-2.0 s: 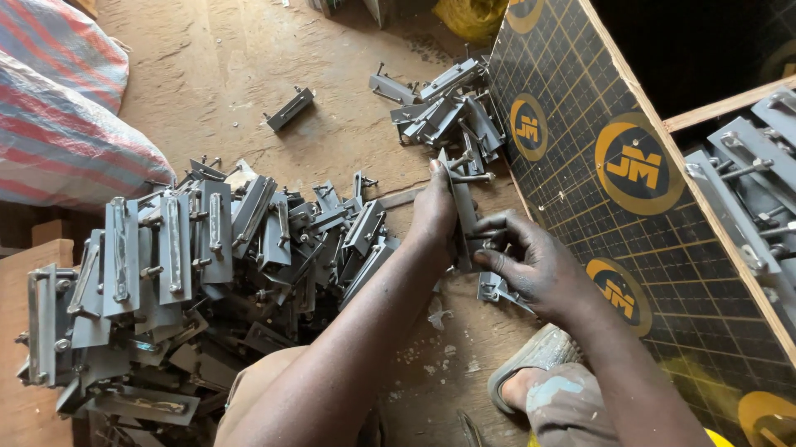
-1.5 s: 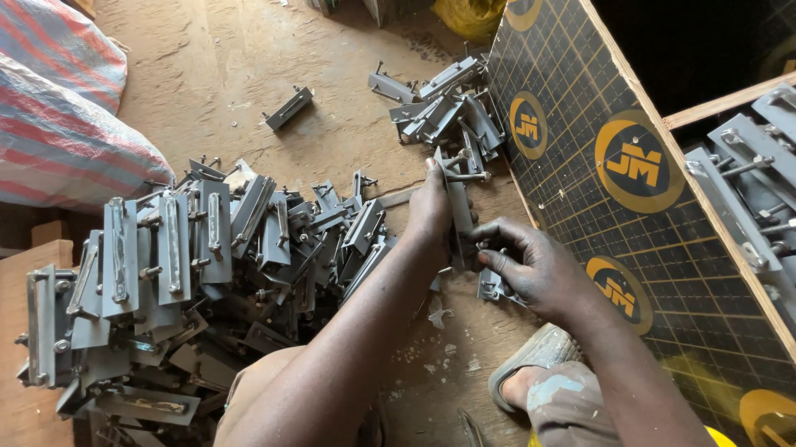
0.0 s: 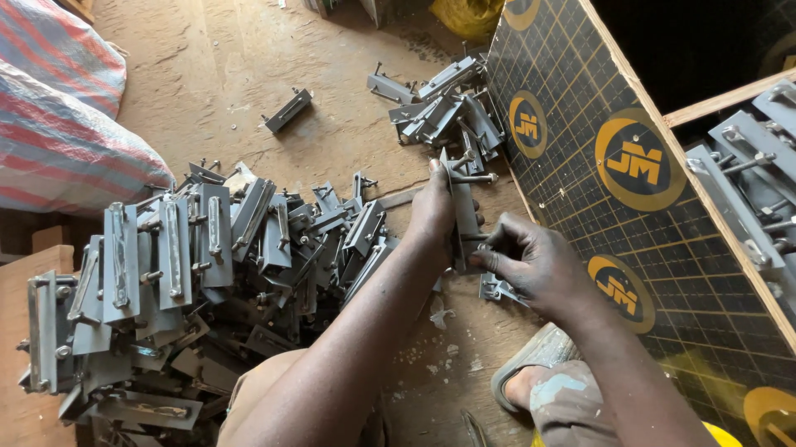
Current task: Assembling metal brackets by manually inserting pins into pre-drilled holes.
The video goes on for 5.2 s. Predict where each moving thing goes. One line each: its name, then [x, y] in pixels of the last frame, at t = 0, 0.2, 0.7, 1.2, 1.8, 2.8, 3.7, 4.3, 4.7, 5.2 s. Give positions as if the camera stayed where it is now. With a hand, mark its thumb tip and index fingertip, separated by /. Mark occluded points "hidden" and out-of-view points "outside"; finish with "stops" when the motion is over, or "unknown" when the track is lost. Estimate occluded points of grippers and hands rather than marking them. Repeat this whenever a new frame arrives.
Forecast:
grey metal angle bracket with bolts: [463, 209] [460, 208] [461, 208] [463, 209] [489, 234] [493, 230] [485, 225] [490, 232] [490, 238] [492, 239]
left hand: [433, 161]/[462, 188] [429, 162]/[461, 189] [431, 162]/[459, 190] [434, 160]/[462, 188] [483, 169]/[503, 214] [489, 164]/[510, 208] [469, 161]/[494, 202] [482, 167]/[501, 205] [475, 176]/[488, 212] [476, 176]/[491, 214]
right hand: [471, 255]/[483, 250] [481, 250]/[473, 242] [473, 252]/[481, 247] [485, 242]/[489, 248] [530, 218]/[529, 209] [535, 193]/[539, 200] [527, 226]/[540, 201] [522, 236]/[533, 213] [527, 225]/[529, 214] [528, 224]/[541, 211]

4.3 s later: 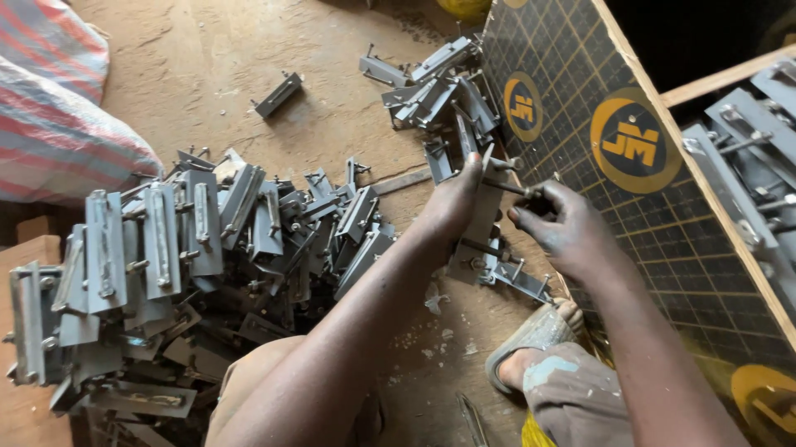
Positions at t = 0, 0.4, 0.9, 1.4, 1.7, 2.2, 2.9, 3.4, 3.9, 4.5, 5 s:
left hand: [471, 150]/[491, 189] [464, 159]/[478, 196] [465, 159]/[481, 198] [470, 152]/[489, 196] [473, 153]/[490, 196] [476, 150]/[498, 199] [505, 167]/[497, 207] [518, 161]/[508, 211] [508, 162]/[505, 211] [511, 161]/[509, 211] [494, 159]/[496, 199]
right hand: [512, 220]/[523, 196] [517, 209]/[519, 197] [518, 207]/[531, 193] [504, 208]/[517, 197] [526, 187]/[522, 200] [519, 190]/[525, 190] [522, 194]/[536, 182] [524, 185]/[533, 187] [521, 183]/[528, 162] [515, 181]/[539, 173] [521, 197]/[528, 181]

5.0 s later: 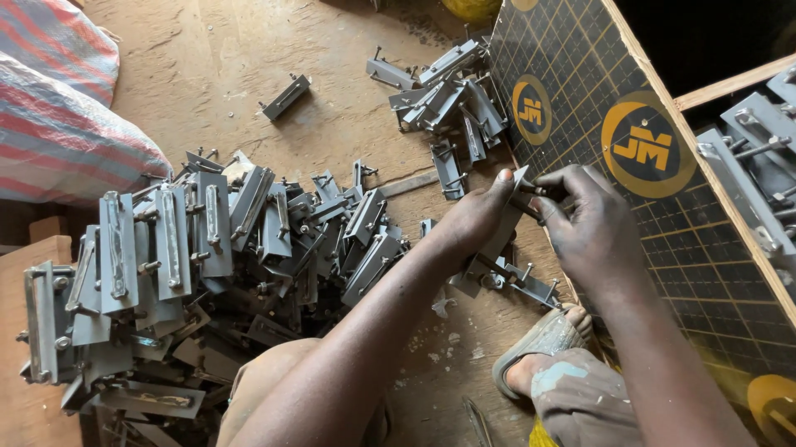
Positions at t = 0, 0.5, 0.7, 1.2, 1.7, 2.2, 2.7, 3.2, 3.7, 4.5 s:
grey metal angle bracket with bolts: [496, 232] [494, 228] [498, 231] [498, 229] [499, 231] [500, 227] [497, 219] [463, 187] [450, 185] [456, 188]
left hand: [508, 163]/[509, 203] [515, 162]/[509, 205] [535, 168]/[530, 222] [519, 162]/[520, 212] [536, 169]/[528, 214] [513, 160]/[517, 202] [500, 149]/[517, 195] [430, 137]/[467, 160] [406, 147]/[443, 164] [418, 148]/[456, 165]
right hand: [536, 201]/[542, 185] [531, 188]/[555, 182] [538, 191]/[555, 196] [538, 194]/[547, 171] [539, 190]/[556, 193] [554, 187]/[558, 196] [540, 192]/[547, 180] [501, 214]/[507, 204] [492, 216]/[503, 193] [477, 224]/[496, 211]

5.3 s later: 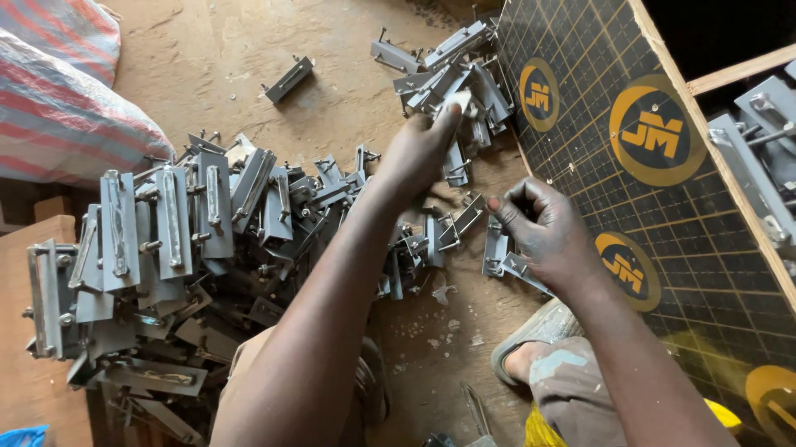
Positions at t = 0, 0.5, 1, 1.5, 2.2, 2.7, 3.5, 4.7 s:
grey metal angle bracket with bolts: [453, 114] [449, 88] stops
grey metal angle bracket with bolts: [525, 273] [525, 273] [525, 273] [525, 273] [526, 268] [532, 256] [551, 178] [489, 204]
left hand: [471, 108]/[453, 141] [356, 209]/[345, 200] [367, 213]/[361, 203] [478, 221]/[463, 200] [513, 209]/[494, 197] [506, 184]/[492, 175] [585, 191]/[554, 160] [539, 120]/[505, 149]
right hand: [491, 203]/[504, 211] [473, 219]/[478, 219] [511, 202]/[515, 202] [539, 192]/[541, 191] [519, 253]/[531, 266] [526, 251]/[531, 255] [584, 160]/[590, 174] [545, 152]/[542, 173]

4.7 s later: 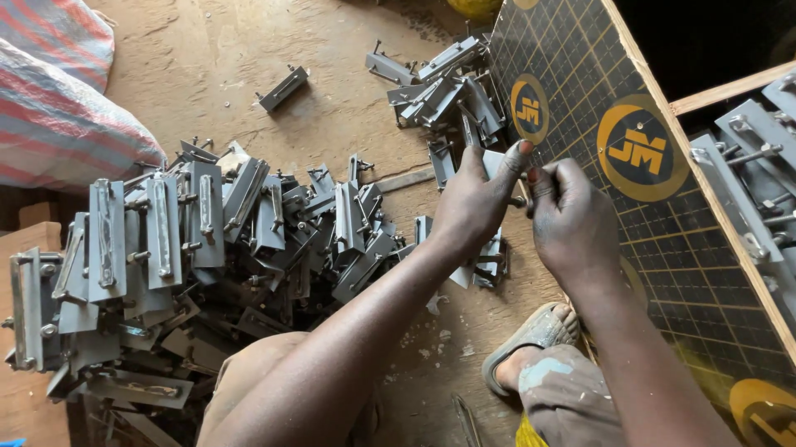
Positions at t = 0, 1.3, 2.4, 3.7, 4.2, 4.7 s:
grey metal angle bracket with bolts: [483, 217] [479, 224] [521, 204] [497, 210] stops
left hand: [531, 137]/[498, 163] [502, 142]/[507, 167] [515, 153]/[526, 145] [548, 161]/[525, 155] [538, 155]/[519, 150] [533, 155]/[516, 152]
right hand: [536, 166]/[534, 186] [529, 170]/[541, 208] [572, 142]/[553, 162] [553, 157]/[556, 185] [548, 156]/[550, 163] [548, 153]/[557, 158]

